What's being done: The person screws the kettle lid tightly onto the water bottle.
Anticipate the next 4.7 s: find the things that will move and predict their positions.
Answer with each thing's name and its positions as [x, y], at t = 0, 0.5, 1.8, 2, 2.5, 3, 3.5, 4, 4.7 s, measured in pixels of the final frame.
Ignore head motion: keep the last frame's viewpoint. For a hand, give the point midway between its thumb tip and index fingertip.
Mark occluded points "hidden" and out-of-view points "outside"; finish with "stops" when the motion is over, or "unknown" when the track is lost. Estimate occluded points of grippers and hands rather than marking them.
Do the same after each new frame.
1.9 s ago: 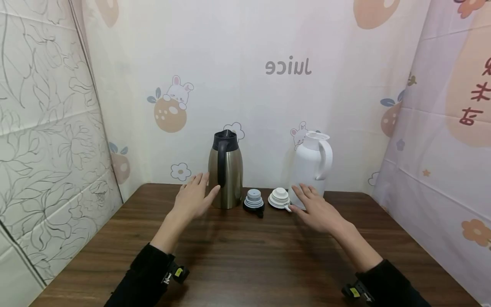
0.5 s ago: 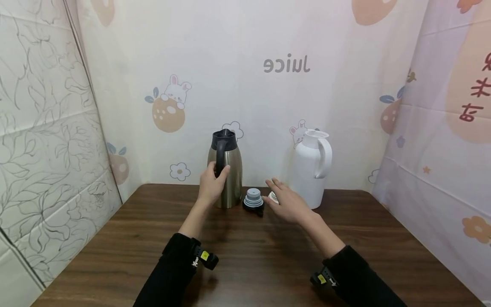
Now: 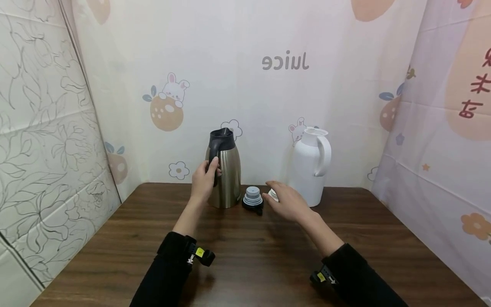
stainless steel thermos jug with black handle: [224, 171] [219, 174] [217, 184] [217, 187] [218, 194] [217, 202] [216, 205] stops
left hand: [224, 162] [207, 161] [199, 167] [195, 169] [191, 173] [184, 179] [182, 181] [186, 174] [186, 173]

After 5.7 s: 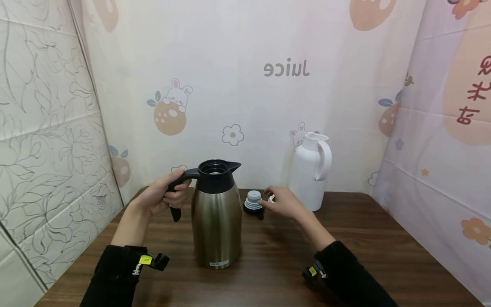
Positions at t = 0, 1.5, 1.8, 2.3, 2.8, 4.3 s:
black lid with gray screw stopper: [254, 203] [254, 205] [256, 208] [260, 216] [261, 218] [262, 212]
right hand: [269, 199] [256, 199] [258, 203] [264, 211] [264, 211] [269, 213]

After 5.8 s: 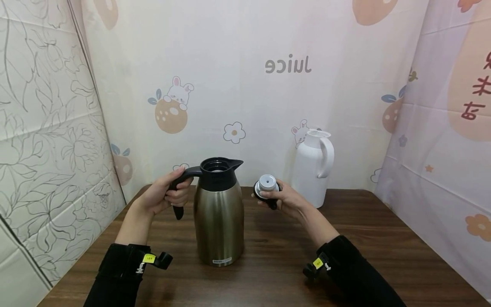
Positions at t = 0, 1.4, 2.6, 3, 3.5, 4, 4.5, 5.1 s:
black lid with gray screw stopper: [267, 188] [278, 179] [279, 179] [281, 166] [269, 149] [247, 141] [230, 145] [219, 155]
right hand: [268, 189] [286, 168] [286, 165] [289, 151] [275, 133] [252, 124] [231, 131] [216, 145]

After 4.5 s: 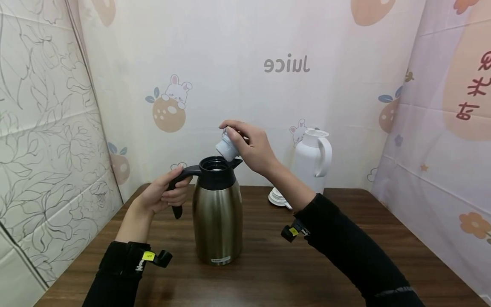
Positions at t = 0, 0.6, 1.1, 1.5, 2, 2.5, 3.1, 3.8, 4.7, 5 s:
black lid with gray screw stopper: [230, 144] [219, 154] [216, 158] stops
right hand: [231, 130] [215, 144] [207, 152] [205, 158] [205, 161] [202, 164] [202, 165] [213, 165] [202, 150] [208, 146]

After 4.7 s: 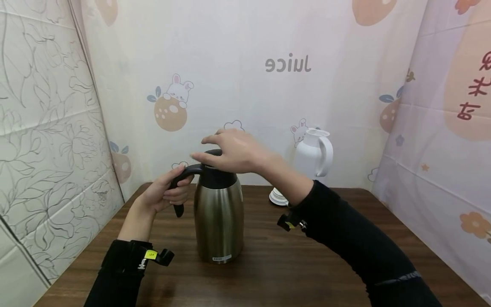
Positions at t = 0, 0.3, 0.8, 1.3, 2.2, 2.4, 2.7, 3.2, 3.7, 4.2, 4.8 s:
right hand: [204, 149] [210, 145] [209, 153] [207, 159] [213, 163] [212, 162] [202, 153] [209, 145] [211, 156] [207, 159] [201, 160]

